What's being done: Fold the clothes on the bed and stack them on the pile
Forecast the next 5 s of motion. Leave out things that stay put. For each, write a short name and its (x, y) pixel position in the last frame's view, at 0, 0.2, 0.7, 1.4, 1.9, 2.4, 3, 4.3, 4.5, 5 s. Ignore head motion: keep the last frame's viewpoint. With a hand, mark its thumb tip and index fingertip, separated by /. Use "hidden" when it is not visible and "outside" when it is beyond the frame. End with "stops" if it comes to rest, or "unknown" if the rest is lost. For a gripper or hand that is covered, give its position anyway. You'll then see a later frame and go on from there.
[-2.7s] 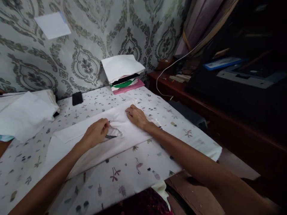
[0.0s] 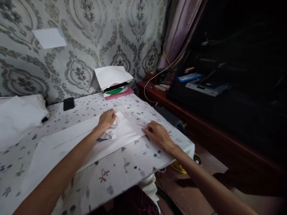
white shirt with striped trim: (96, 142) (97, 142) (95, 142) (91, 140) (92, 139) (100, 137) (87, 145) (90, 142) (90, 141) (93, 141)
left hand: (115, 116)/(116, 117) (107, 118)/(108, 117) (95, 151)/(91, 150) (48, 171)/(54, 167) (50, 158)/(56, 150) (53, 144)/(49, 137) (31, 184)/(38, 180) (71, 184)/(68, 157) (50, 173)/(52, 151) (48, 137)/(45, 137)
right hand: (144, 129)/(148, 134) (143, 129)/(146, 130) (105, 132)/(102, 128) (96, 144)/(92, 142) (86, 149)/(81, 146) (77, 141)/(77, 133) (59, 164)/(59, 166) (74, 168)/(73, 153) (65, 181)/(65, 161) (32, 196)/(31, 193)

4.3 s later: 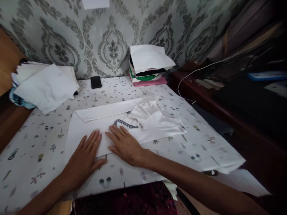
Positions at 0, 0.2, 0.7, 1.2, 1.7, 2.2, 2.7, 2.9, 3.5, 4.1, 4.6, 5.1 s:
white shirt with striped trim: (123, 127) (124, 125) (123, 125) (132, 120) (144, 121) (142, 120) (140, 121) (139, 121) (138, 122) (140, 123) (140, 122) (140, 120)
left hand: (105, 160)/(104, 136) (88, 146)/(88, 127) (82, 112)/(78, 111) (101, 94)/(102, 92) (126, 103)/(125, 102) (124, 100)/(120, 101) (116, 103)/(114, 103) (113, 102)/(112, 102) (114, 105)/(114, 101) (126, 115)/(128, 107) (123, 116)/(124, 106) (119, 159)/(124, 140)
right hand: (109, 147)/(106, 133) (101, 156)/(100, 138) (76, 161)/(74, 158) (117, 141)/(112, 135) (142, 136)/(140, 134) (144, 134)/(141, 131) (123, 143)/(127, 147) (117, 141)/(126, 149) (121, 146)/(122, 146) (117, 147)/(118, 130) (117, 151)/(118, 133) (115, 121)/(116, 112)

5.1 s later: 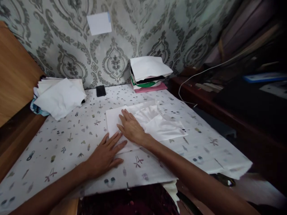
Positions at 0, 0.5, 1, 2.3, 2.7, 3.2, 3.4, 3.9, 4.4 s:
white shirt with striped trim: (141, 124) (140, 125) (159, 120) (157, 125) (160, 119) (160, 119) (157, 121) (161, 126) (153, 119)
left hand: (122, 160)/(127, 143) (115, 127)/(112, 126) (158, 102)/(154, 100) (149, 110)/(150, 104) (143, 103)/(139, 103) (139, 99)/(136, 99) (137, 102)/(135, 102) (156, 115)/(152, 112) (147, 115)/(145, 114)
right hand: (118, 125)/(119, 117) (118, 118)/(122, 110) (161, 99)/(147, 99) (149, 110)/(149, 104) (145, 136)/(139, 124) (156, 140)/(147, 129) (165, 117)/(158, 110) (138, 109)/(136, 105) (154, 99)/(152, 96)

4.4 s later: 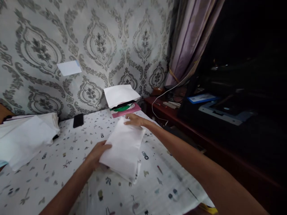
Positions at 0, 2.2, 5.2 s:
white shirt with striped trim: (125, 148) (123, 93) (118, 93)
left hand: (114, 148)/(115, 145) (119, 94)/(117, 91) unknown
right hand: (125, 126)/(124, 121) (117, 93)/(118, 89) unknown

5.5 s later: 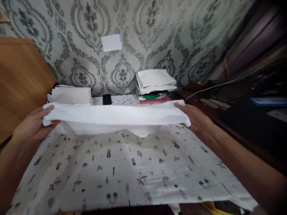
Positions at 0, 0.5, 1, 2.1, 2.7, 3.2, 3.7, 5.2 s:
white T-shirt with small dark logo: (117, 118) (128, 131) (132, 147) (131, 142) (130, 144) (124, 141) (123, 139) (127, 141)
left hand: (62, 105)/(56, 106) (84, 140)/(77, 140) unknown

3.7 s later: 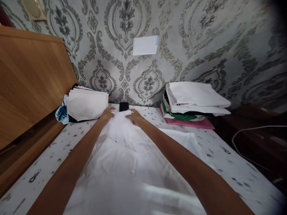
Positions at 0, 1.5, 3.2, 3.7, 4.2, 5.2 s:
white T-shirt with small dark logo: (137, 167) (143, 173) (138, 213) outside outside outside
right hand: (124, 117)/(126, 111) (129, 130)/(127, 124) unknown

